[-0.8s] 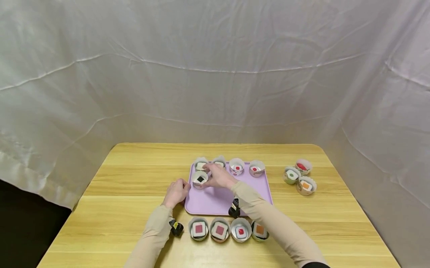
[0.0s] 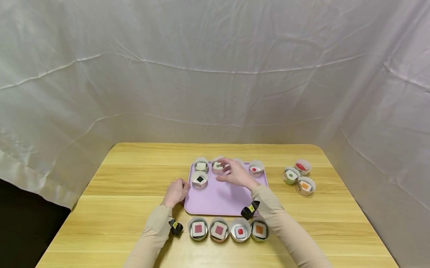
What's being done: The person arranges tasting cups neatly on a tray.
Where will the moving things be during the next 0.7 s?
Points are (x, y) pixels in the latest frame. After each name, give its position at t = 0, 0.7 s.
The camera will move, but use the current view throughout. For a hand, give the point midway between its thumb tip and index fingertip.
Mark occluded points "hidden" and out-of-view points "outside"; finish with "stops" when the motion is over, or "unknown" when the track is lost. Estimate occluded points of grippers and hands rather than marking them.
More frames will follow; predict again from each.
right hand: (218, 170) (247, 163)

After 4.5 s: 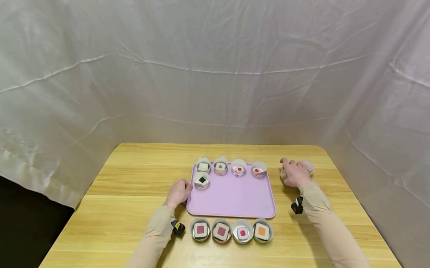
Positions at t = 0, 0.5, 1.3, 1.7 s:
tasting cup with green-centered sushi: (288, 174) (282, 172) (270, 168) (265, 166)
right hand: (285, 169) (279, 168) (267, 165) (261, 167)

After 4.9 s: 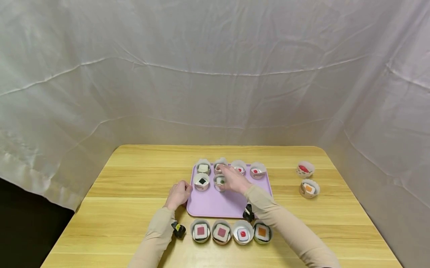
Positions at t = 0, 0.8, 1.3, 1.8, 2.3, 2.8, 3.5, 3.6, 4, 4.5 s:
right hand: (220, 179) (219, 179) (219, 179) (220, 179) (224, 179) (231, 176) (251, 172) (256, 171) (282, 172) (314, 179)

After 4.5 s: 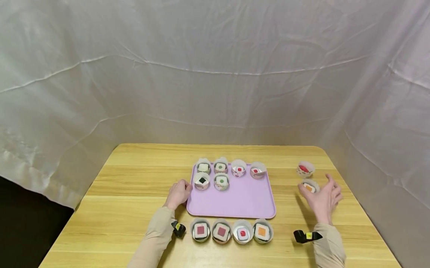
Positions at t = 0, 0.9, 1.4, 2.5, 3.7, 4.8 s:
tasting cup with orange-centered sushi: (310, 188) (309, 187) (309, 188) (296, 186) (268, 177) (247, 176)
right hand: (315, 179) (310, 190) (309, 190) (294, 188) (268, 179) (246, 177)

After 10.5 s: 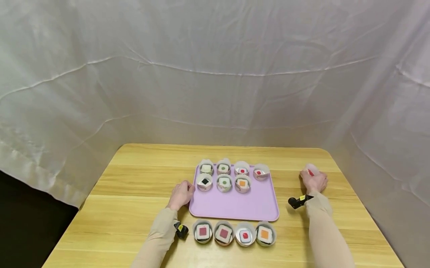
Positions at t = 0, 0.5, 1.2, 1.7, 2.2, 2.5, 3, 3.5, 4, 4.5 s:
tasting cup with red-topped sushi: (311, 171) (310, 172) (306, 172) (298, 173) (290, 173) (284, 174) (276, 177) (269, 180) (266, 183) (265, 183)
right hand: (312, 173) (312, 172) (307, 172) (298, 173) (289, 173) (282, 174) (274, 178) (268, 180) (265, 182) (264, 183)

